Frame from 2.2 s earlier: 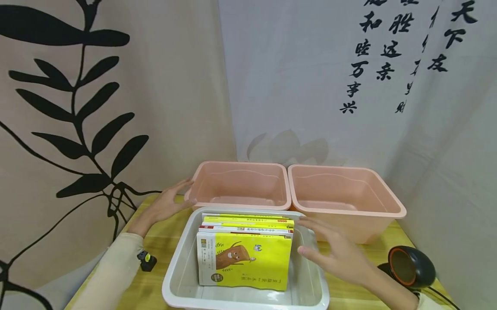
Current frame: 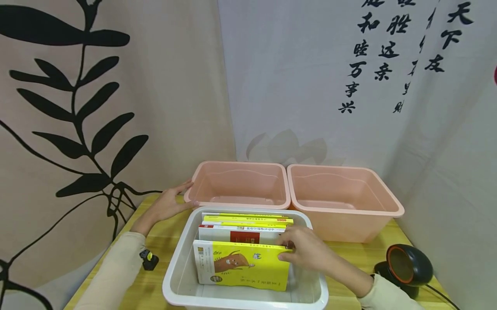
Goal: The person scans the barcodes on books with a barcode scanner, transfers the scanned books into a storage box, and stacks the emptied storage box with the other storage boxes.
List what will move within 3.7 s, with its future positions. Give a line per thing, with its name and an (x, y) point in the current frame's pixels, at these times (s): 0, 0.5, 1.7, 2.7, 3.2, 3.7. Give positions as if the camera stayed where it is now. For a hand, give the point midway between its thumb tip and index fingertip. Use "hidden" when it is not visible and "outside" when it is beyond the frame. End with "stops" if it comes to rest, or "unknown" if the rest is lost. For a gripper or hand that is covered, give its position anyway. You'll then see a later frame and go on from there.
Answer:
yellow book with cartoon log cover: (242, 265) (242, 265) (248, 248) (267, 218) (292, 208) (325, 201)
right hand: (272, 252) (271, 253) (280, 229) (305, 198) (335, 189) (369, 184)

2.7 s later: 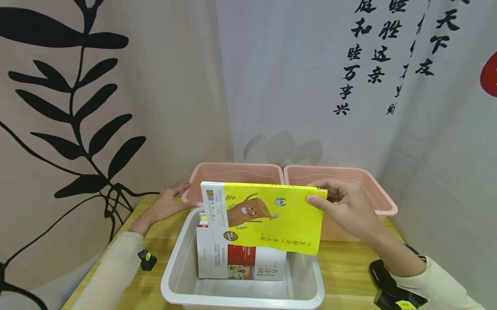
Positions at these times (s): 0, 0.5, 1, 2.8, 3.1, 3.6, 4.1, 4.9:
yellow book with cartoon log cover: (264, 216) (288, 206) (320, 199) (405, 261) (407, 272) (408, 280) (408, 276) (391, 229)
right hand: (301, 196) (330, 187) (363, 182) (439, 228) (434, 239) (434, 245) (438, 244) (430, 198)

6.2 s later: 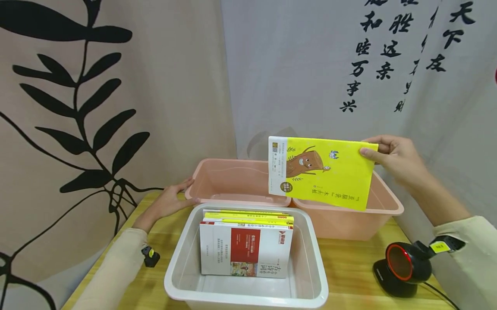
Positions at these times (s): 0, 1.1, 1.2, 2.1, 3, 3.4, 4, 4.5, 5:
yellow book with cartoon log cover: (321, 171) (261, 164) (258, 164) (241, 181) (239, 194) (241, 193) (243, 199) stops
right hand: (355, 148) (288, 143) (285, 144) (263, 163) (257, 179) (259, 180) (264, 174) (272, 172) (277, 193)

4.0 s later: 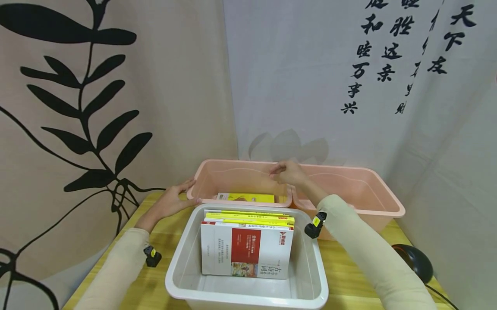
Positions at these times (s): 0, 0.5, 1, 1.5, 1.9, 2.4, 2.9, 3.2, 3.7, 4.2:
right hand: (265, 175) (273, 172) (278, 194) (276, 215) (276, 224) (275, 227) (273, 234) (273, 237) (273, 241) (268, 239)

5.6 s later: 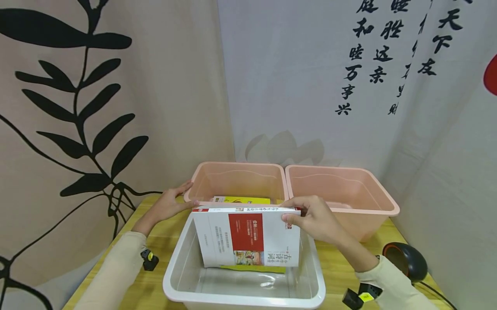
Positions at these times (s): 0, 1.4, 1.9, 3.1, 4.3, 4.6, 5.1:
white book with red cover panel: (248, 237) (283, 207) (308, 204) (390, 221) (408, 272) (410, 282) (413, 282)
right hand: (276, 215) (316, 185) (343, 184) (432, 197) (428, 239) (427, 246) (434, 248)

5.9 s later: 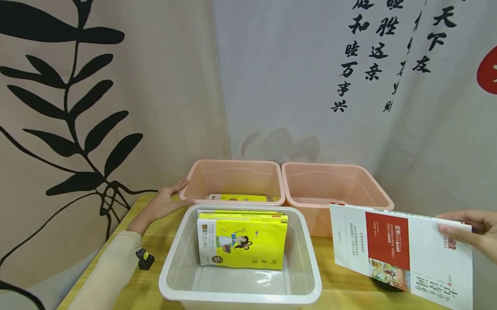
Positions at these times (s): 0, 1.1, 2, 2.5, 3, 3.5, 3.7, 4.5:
white book with red cover panel: (399, 251) (350, 182) (282, 165) (254, 163) (235, 169) (233, 180) (232, 185) (233, 193)
right hand: (433, 223) (388, 157) (310, 141) (281, 139) (258, 148) (252, 161) (251, 166) (247, 177)

